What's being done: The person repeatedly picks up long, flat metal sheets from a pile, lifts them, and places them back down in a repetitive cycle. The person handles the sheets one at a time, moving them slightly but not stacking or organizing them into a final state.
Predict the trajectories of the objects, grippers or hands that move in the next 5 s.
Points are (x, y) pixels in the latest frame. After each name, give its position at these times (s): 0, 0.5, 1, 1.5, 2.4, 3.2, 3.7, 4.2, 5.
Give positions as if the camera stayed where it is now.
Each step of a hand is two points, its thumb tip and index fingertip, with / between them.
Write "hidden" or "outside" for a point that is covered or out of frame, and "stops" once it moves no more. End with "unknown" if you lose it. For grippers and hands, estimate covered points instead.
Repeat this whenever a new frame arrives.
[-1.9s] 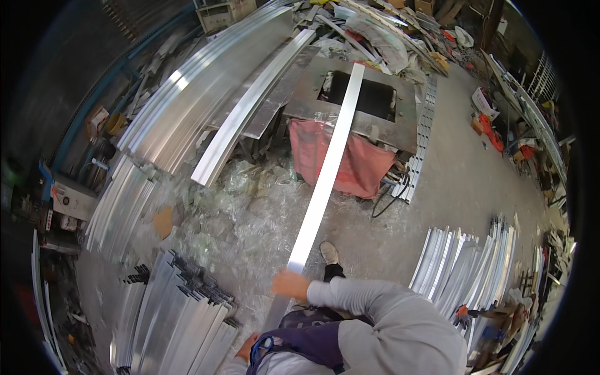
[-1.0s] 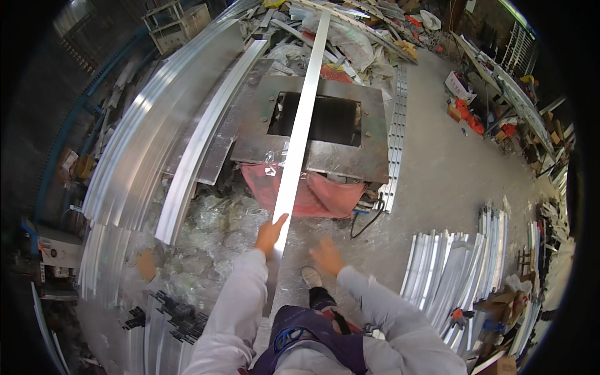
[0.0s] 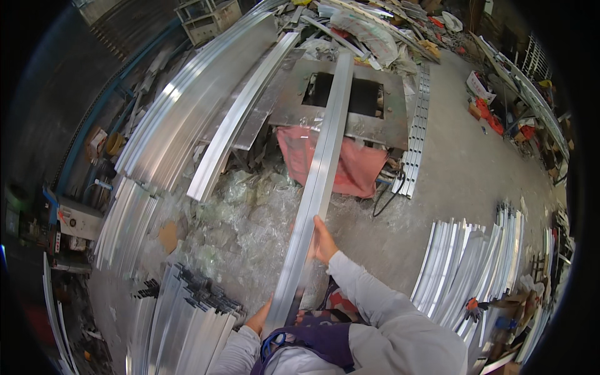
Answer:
long silver aluminium profile: (310, 211) (326, 159) (308, 207) (310, 228) (323, 175) (320, 224) (337, 128) (339, 124) (328, 202)
left hand: (273, 294)/(290, 300) (315, 217)/(308, 213) (284, 308)/(283, 300) (281, 346)/(277, 338) (303, 253)/(298, 242) (282, 343)/(276, 339) (333, 157)/(329, 157) (330, 161)/(325, 161) (298, 316)/(291, 310)
right hand: (316, 217)/(301, 217) (334, 143)/(332, 149) (309, 226)/(311, 228) (308, 267)/(308, 270) (309, 156)/(307, 139) (291, 265)/(285, 247) (330, 182)/(341, 172) (318, 199)/(326, 195) (300, 247)/(295, 233)

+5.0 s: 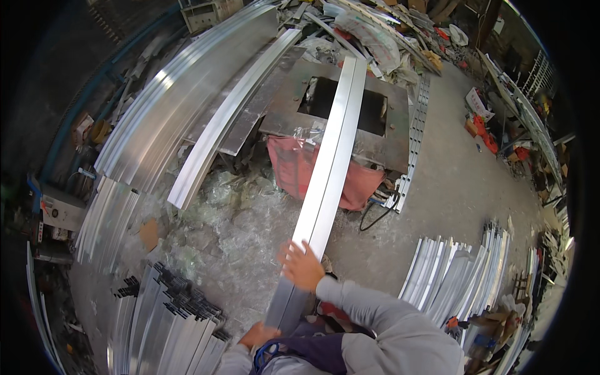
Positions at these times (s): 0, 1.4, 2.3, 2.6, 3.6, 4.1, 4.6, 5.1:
long silver aluminium profile: (317, 220) (308, 242) (325, 163) (312, 201) (169, 322) (327, 224) (334, 169) (327, 197)
left hand: (279, 333)/(272, 324) (269, 345)/(266, 338) (322, 223)/(311, 199) (289, 303)/(280, 277) outside (247, 349)/(237, 328) (320, 243)/(310, 237) (291, 289)/(292, 289)
right hand: (285, 270)/(280, 254) (289, 301)/(281, 301) (321, 160)/(330, 157) (340, 182)/(321, 180) (232, 339)/(219, 305) (310, 283)/(286, 262) (343, 141)/(334, 138) (328, 194)/(320, 192)

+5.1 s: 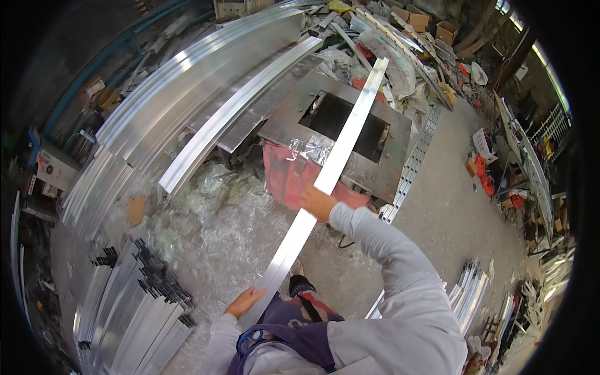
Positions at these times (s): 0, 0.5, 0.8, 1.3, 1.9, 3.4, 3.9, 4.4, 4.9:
long silver aluminium profile: (311, 211) (284, 265) (302, 233) (319, 192) (276, 259) (274, 266) (293, 217) (308, 204) (275, 263)
left hand: (260, 290)/(262, 290) (213, 360)/(219, 366) (236, 323)/(241, 324) (292, 242)/(286, 243) (207, 350)/(210, 357) (221, 362)/(216, 357) (251, 302)/(240, 286) (273, 277)/(264, 265) (207, 347)/(210, 355)
right hand: (312, 208)/(305, 204) (249, 326)/(245, 323) (280, 256)/(275, 255) (330, 157)/(327, 152) (240, 317)/(235, 315) (237, 330)/(233, 327) (278, 228)/(276, 229) (306, 196)/(303, 193) (236, 322)/(234, 319)

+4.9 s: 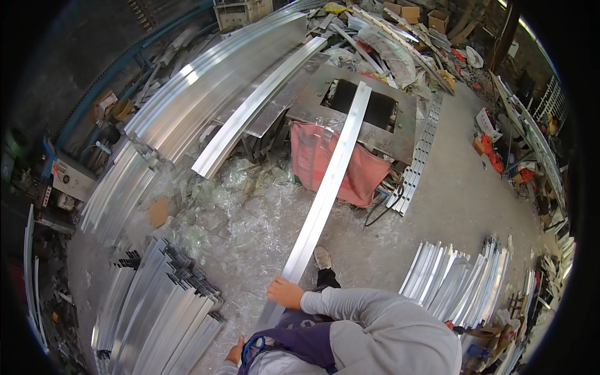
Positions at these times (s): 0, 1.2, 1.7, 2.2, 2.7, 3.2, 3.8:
long silver aluminium profile: (307, 239) (321, 187) (303, 231) (337, 162) (346, 144) (345, 140) (313, 219)
left hand: (241, 337)/(244, 347) (287, 264)/(275, 264) (250, 336)/(253, 340) (312, 218)/(327, 233) (339, 180)/(332, 187) (333, 181)/(326, 186) (262, 324)/(260, 323)
right hand: (275, 298)/(273, 295) (308, 214)/(301, 210) (269, 304)/(261, 291) (344, 158)/(337, 160) (347, 131)/(359, 134) (337, 115)/(341, 103) (278, 257)/(279, 245)

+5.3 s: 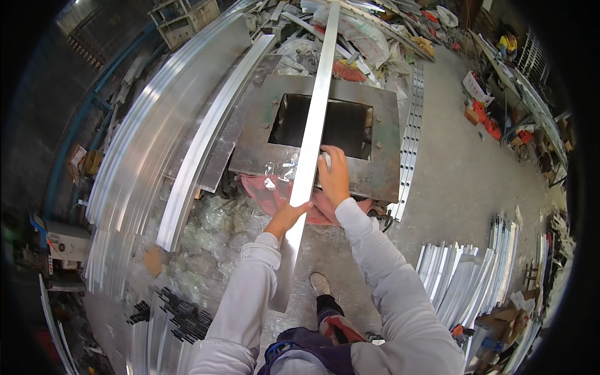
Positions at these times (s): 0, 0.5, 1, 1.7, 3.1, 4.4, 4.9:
long silver aluminium profile: (308, 159) (308, 194) (280, 280) (299, 231) (290, 283) (303, 263) (297, 298)
left hand: (310, 206)/(303, 201) (293, 290)/(285, 279) outside/(252, 364) (262, 319)/(277, 323) outside (284, 340)/(281, 325) outside
right hand: (320, 158)/(324, 148) (284, 207)/(286, 187) (259, 336)/(257, 319) (289, 267)/(297, 255) (260, 322)/(258, 305) (280, 264)/(271, 247) (266, 353)/(257, 340)

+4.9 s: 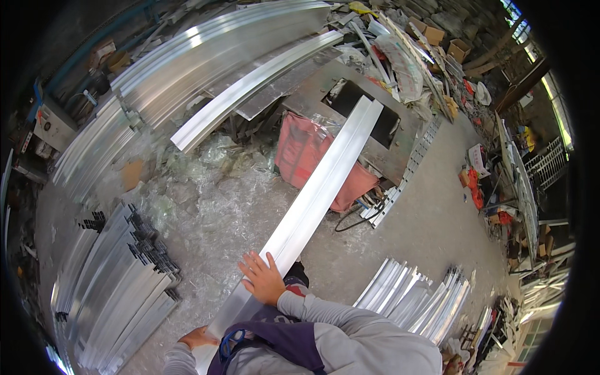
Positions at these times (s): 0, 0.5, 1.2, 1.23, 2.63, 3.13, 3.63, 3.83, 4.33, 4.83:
long silver aluminium profile: (289, 239) (337, 170) (319, 184) (316, 187) (252, 74) (246, 77) (235, 87) (226, 71) stops
long silver aluminium profile: hidden hidden hidden hidden (208, 60) (208, 60) (208, 60) (208, 60) (209, 64) (226, 67)
left hand: (220, 339)/(214, 326) (328, 193)/(322, 182) (279, 236)/(276, 223) (271, 246)/(268, 232) (180, 174)/(168, 148) (201, 143)/(191, 119) (199, 141)/(183, 134) (187, 111)/(175, 101) (153, 93)/(148, 74) (162, 98)/(156, 71)
right hand: (245, 280)/(242, 262) (339, 146)/(342, 131) (331, 176)/(333, 176) (323, 180)/(324, 181) (268, 79)/(267, 83) (286, 85)/(287, 88) (254, 109)/(255, 106) (245, 110)/(246, 108) (239, 119)/(238, 117) (231, 45)/(226, 53)

